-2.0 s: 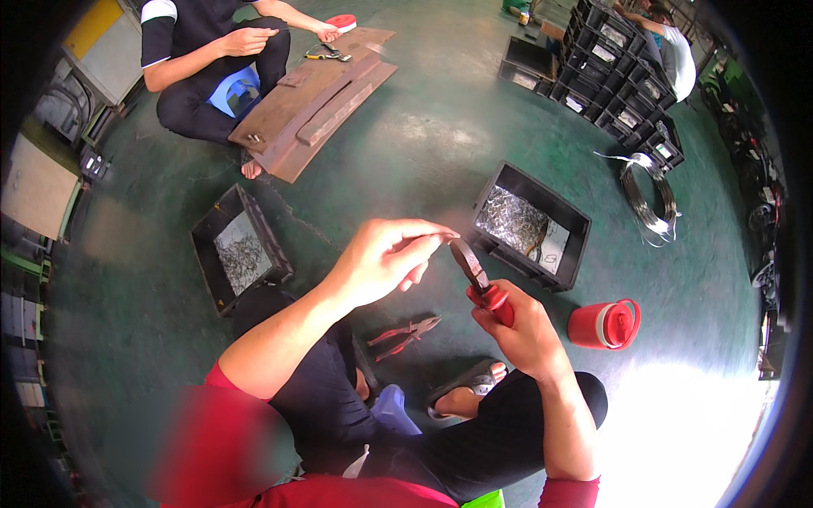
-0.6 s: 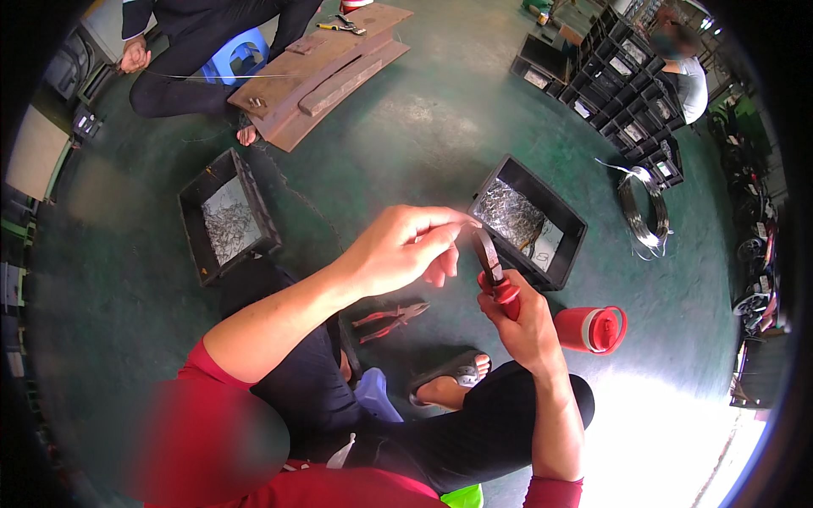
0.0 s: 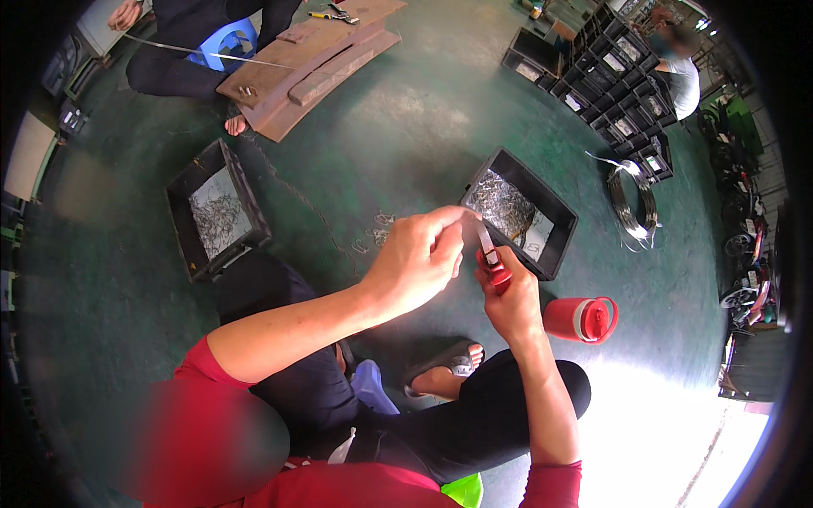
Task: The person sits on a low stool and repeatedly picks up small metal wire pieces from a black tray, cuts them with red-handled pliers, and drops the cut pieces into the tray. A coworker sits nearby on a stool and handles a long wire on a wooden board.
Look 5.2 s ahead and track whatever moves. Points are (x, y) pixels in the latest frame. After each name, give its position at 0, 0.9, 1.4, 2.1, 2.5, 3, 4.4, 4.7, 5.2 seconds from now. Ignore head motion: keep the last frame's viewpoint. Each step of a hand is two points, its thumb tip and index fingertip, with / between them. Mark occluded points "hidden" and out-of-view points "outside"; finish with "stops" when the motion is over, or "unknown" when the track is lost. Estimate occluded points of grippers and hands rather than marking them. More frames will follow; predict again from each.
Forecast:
red-handled cutting pliers: (495, 267) (478, 293) (498, 353) (497, 352) (492, 354) (522, 302) (479, 297) (490, 299) (489, 290)
small bent wire hook: (470, 213) (426, 209) hidden hidden hidden hidden hidden hidden hidden
small bent wire hook: hidden hidden hidden (356, 252) (359, 252) (434, 207) (450, 243) (455, 249) (457, 253)
left hand: (459, 226)/(476, 224) (420, 208)/(419, 208) (488, 164)/(487, 150) (348, 247)/(349, 242) (356, 253)/(356, 249) (426, 210)/(428, 212) (445, 247)/(459, 243) (449, 254)/(467, 251) (450, 263)/(462, 261)
right hand: (483, 273)/(487, 258) (482, 320)/(481, 298) (512, 368)/(511, 347) (515, 356)/(506, 340) (508, 358)/(502, 344) (520, 319)/(525, 307) (470, 318)/(470, 302) (474, 317)/(479, 303) (482, 296)/(485, 281)

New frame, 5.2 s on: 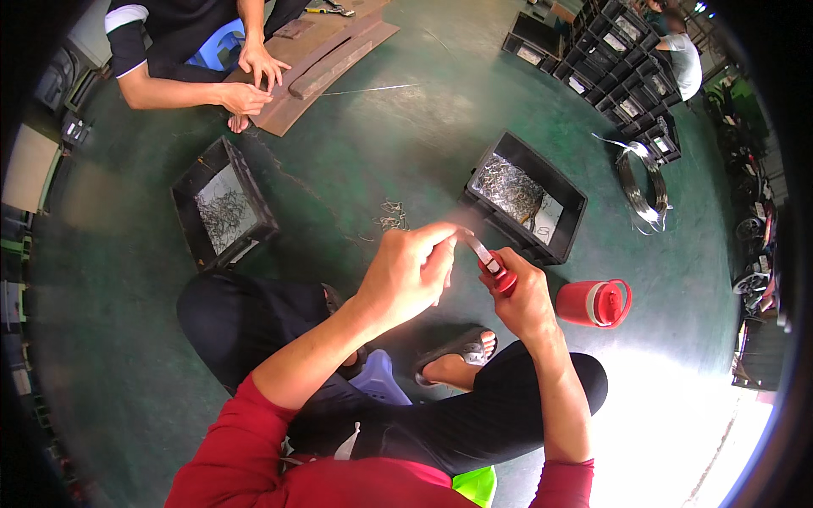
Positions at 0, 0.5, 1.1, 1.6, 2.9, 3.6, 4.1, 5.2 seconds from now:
red-handled cutting pliers: (497, 271) (498, 265) (464, 289) (472, 287) (488, 270) (494, 272) (506, 335) (495, 320)
small bent wire hook: (461, 232) (461, 233) (429, 188) (452, 212) (460, 226) (471, 221) hidden hidden
left hand: (453, 241)/(466, 239) (457, 242)/(469, 237) (431, 192)/(447, 185) (446, 211)/(469, 196) (450, 237)/(473, 220) (472, 231)/(489, 217) (527, 170)/(518, 150) (379, 227)/(375, 224)
right hand: (489, 277)/(493, 262) (498, 269)/(496, 249) (452, 309)/(432, 294) (457, 303)/(439, 296) (469, 280)/(476, 267) (469, 279)/(477, 266) (512, 343)/(517, 330) (499, 331)/(506, 314)

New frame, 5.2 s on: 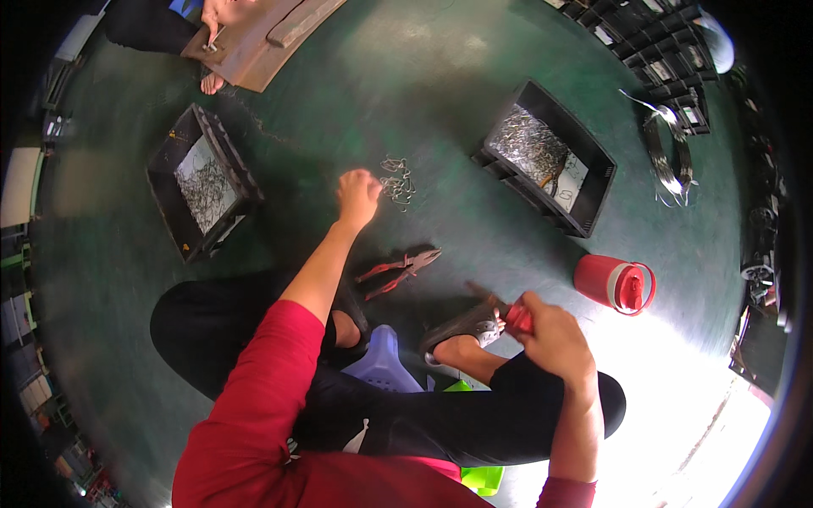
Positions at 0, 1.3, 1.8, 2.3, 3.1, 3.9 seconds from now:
red-handled cutting pliers: (514, 316) (545, 308) (505, 310) (506, 314) (514, 289) (511, 279)
small bent wire hook: (380, 185) (491, 280) (458, 250) (468, 264) (473, 252) (476, 253)
left hand: (380, 188)/(376, 185) (505, 289)/(494, 294) (440, 265)/(463, 237) (449, 274)/(475, 253) (450, 287)/(491, 262) (462, 291)/(493, 259)
right hand: (518, 329)/(527, 310) (528, 304)/(551, 286) (490, 334)/(493, 316) (487, 339)/(490, 320) (490, 298)/(500, 280) (508, 275)/(508, 260)

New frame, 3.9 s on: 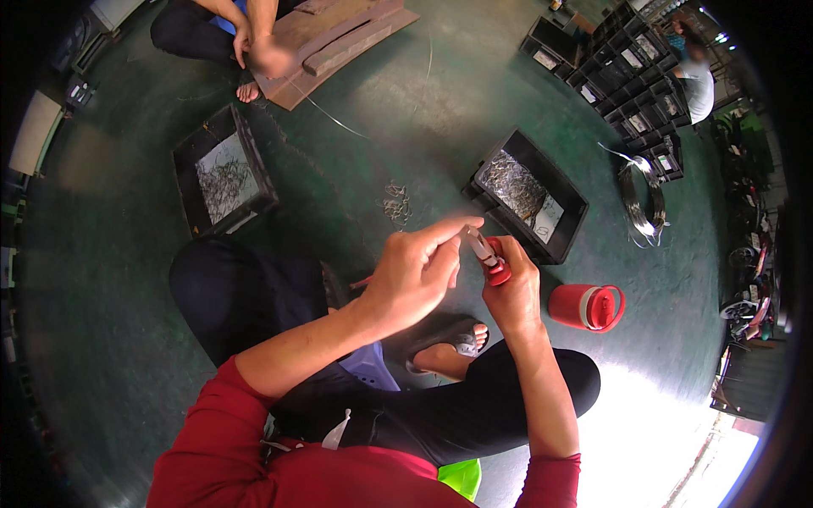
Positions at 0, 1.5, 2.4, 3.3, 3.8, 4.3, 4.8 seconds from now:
red-handled cutting pliers: (492, 263) (492, 265) (488, 273) (473, 280) (464, 286) (478, 295) (456, 314)
small bent wire hook: (465, 230) (459, 212) (463, 214) (459, 214) (455, 212) (464, 215) (457, 193)
left hand: (457, 241)/(478, 224) (451, 220)/(464, 211) (449, 222)/(459, 209) (454, 217)/(478, 198) (446, 205)/(475, 196) (458, 212)/(478, 206) (441, 199)/(446, 197)
right hand: (489, 261)/(489, 246) (477, 280)/(488, 266) (476, 288)/(487, 272) (454, 292)/(459, 280) (443, 290)/(435, 303) (473, 293)/(447, 312) (450, 341)/(452, 316)

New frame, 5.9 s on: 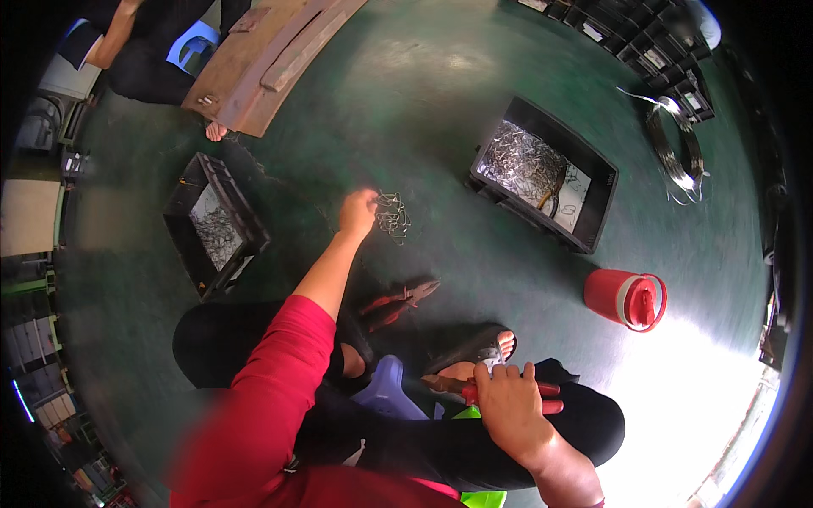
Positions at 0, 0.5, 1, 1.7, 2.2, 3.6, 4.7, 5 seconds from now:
red-handled cutting pliers: (478, 390) (480, 385) (479, 369) (507, 343) (483, 359) (448, 272) (464, 272) (476, 266)
small bent wire hook: hidden hidden (387, 225) (371, 255) (309, 200) (372, 181) (384, 187) (404, 198)
left hand: (372, 204)/(374, 194) (387, 204)/(385, 202) (388, 230)/(384, 229) (373, 256)/(368, 254) (308, 213)/(276, 189) (349, 202)/(380, 180) (361, 201)/(393, 180) (371, 220)/(415, 202)
right hand: (485, 394)/(485, 376) (491, 388)/(493, 369) (479, 377)/(488, 361) (513, 351)/(517, 336) (496, 371)/(502, 356) (421, 312)/(430, 283) (429, 304)/(444, 280) (438, 294)/(458, 274)

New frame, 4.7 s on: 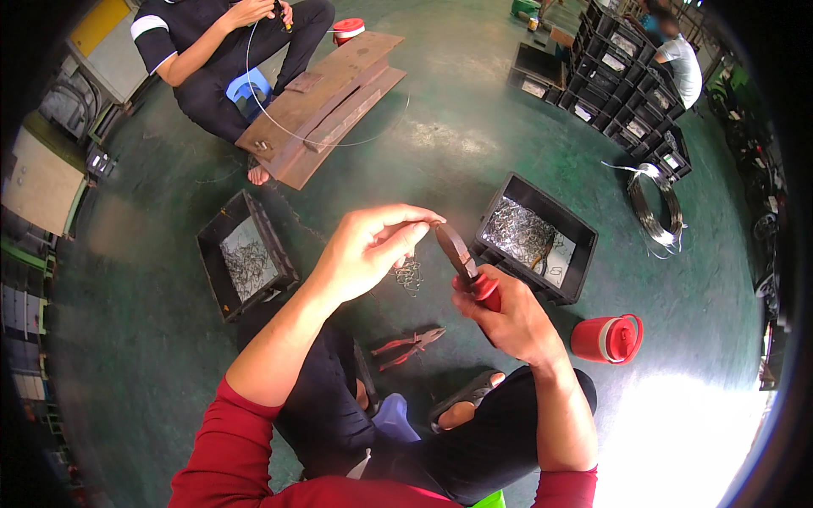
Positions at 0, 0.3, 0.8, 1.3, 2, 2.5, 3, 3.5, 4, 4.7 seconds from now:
red-handled cutting pliers: (476, 282) (484, 281) (486, 273) (487, 268) (467, 299) (462, 305) (490, 283) (495, 288) stops
small bent wire hook: (433, 224) (443, 232) (450, 231) (452, 232) (433, 190) (442, 209) (445, 230) (446, 247) (436, 220) (433, 221)
left hand: (423, 228)/(440, 219) (429, 238)/(452, 232) (439, 238)/(459, 231) (442, 240)/(460, 225) (429, 200)/(443, 190) (439, 215)/(463, 204) (426, 209)/(447, 223) (443, 257)/(445, 253) (426, 229)/(433, 226) (424, 230)/(433, 228)
right hand: (455, 300)/(463, 291) (459, 298)/(471, 289) (465, 281)/(474, 270) (478, 267)/(484, 257) (444, 317)/(434, 303) (445, 328)/(420, 313) (482, 299)/(493, 280) (496, 298)/(505, 279) (485, 299)/(477, 287) (482, 310)/(480, 279)

